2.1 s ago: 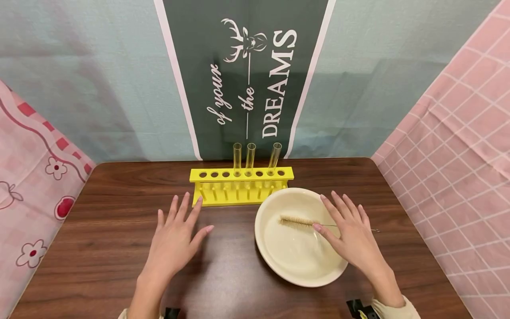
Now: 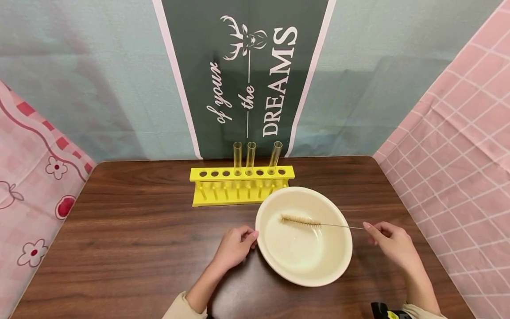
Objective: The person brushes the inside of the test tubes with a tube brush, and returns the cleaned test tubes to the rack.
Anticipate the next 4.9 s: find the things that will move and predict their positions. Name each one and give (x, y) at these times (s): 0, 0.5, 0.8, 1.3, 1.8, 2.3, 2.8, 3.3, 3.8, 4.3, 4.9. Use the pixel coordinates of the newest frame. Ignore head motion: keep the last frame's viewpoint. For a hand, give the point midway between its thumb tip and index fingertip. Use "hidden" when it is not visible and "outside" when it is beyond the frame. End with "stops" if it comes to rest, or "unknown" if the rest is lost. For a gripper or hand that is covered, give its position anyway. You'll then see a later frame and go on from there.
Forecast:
cream plastic basin: (304, 236) (304, 236) (300, 237) (282, 238) (262, 238) (257, 240) stops
wire-handled tube brush: (322, 224) (322, 225) (318, 226) (302, 226) (284, 226) (280, 225) stops
left hand: (263, 238) (264, 238) (259, 240) (241, 240) (219, 241) (213, 241) (211, 234) (207, 222) (209, 220) (214, 200) (230, 172)
right hand: (376, 232) (379, 235) (374, 233) (356, 232) (335, 229) (328, 230) (328, 230) (331, 228) (331, 231) stops

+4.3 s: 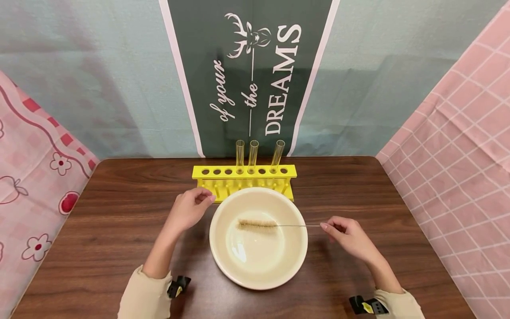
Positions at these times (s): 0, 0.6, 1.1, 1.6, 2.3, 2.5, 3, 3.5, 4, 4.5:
clear glass test tube: (240, 161) (240, 161) (240, 161) (240, 160) (240, 160) (240, 160) (239, 157) (234, 150) (228, 142) (219, 140)
left hand: (216, 197) (233, 170) (243, 167) (244, 171) (245, 172) (245, 171) (245, 169) (243, 164) (238, 156) (228, 152)

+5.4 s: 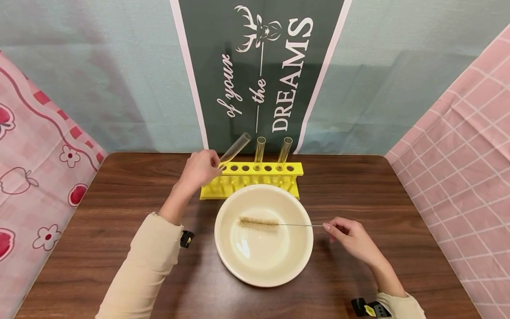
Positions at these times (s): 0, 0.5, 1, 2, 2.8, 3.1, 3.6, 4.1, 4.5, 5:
wire-handled tube brush: (283, 224) (283, 225) (283, 224) (288, 224) (293, 211) (293, 211) stops
clear glass test tube: (229, 154) (232, 174) (228, 190) (222, 201) (220, 203) stops
left hand: (220, 170) (212, 180) (207, 188) (200, 196) (196, 200) (199, 201) (198, 204) (200, 207) (201, 210) (202, 211)
right hand: (333, 232) (333, 233) (333, 233) (340, 224) (350, 217) (350, 218) (346, 218) (348, 219) stops

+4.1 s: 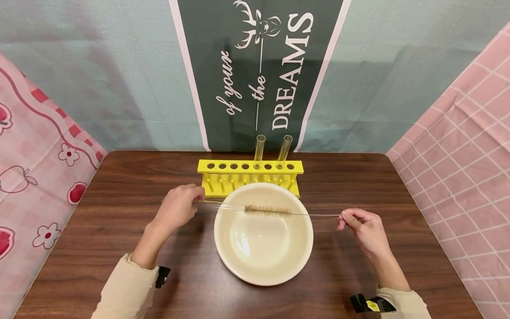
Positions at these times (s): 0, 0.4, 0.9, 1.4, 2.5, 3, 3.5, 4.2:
clear glass test tube: (220, 206) (221, 206) (221, 205) (221, 205) (223, 211) (224, 212) (230, 211) (229, 211)
left hand: (199, 206) (200, 209) (201, 210) (202, 211) (202, 213) (202, 215) (208, 213) (209, 214)
right hand: (348, 218) (350, 219) (349, 220) (350, 221) (352, 220) (355, 221) (342, 223) (344, 227)

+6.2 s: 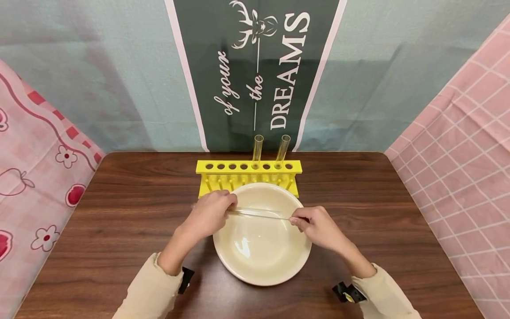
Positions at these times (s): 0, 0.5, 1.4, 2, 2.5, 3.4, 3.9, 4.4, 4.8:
wire-handled tube brush: (255, 215) (258, 215) (265, 209) (266, 207) (266, 207) (273, 207) (286, 207) stops
clear glass test tube: (250, 213) (252, 211) (251, 210) (248, 208) (246, 208) (229, 207) (215, 206) (211, 204) (214, 206)
left hand: (232, 212) (235, 212) (234, 209) (229, 209) (226, 209) (208, 208) (189, 208) (188, 209) (191, 211)
right hand: (298, 225) (301, 221) (308, 213) (310, 210) (314, 211) (327, 210) (343, 212) stops

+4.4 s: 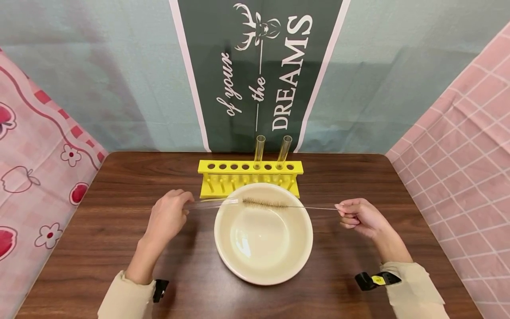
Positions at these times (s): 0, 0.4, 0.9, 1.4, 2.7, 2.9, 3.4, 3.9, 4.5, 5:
wire-handled tube brush: (290, 206) (288, 209) (288, 211) (284, 215) (265, 214) (264, 214) (256, 216) (248, 220) (251, 218) (252, 219)
clear glass test tube: (213, 203) (216, 206) (218, 211) (216, 213) (231, 210) (232, 211) (239, 213) (249, 218) stops
left hand: (190, 208) (194, 210) (197, 217) (194, 219) (201, 212) (203, 213) (217, 214) (227, 217) (231, 220) (231, 219)
right hand: (348, 215) (345, 216) (342, 215) (338, 223) (321, 222) (319, 223) (306, 227) (295, 230) (296, 223) (298, 222)

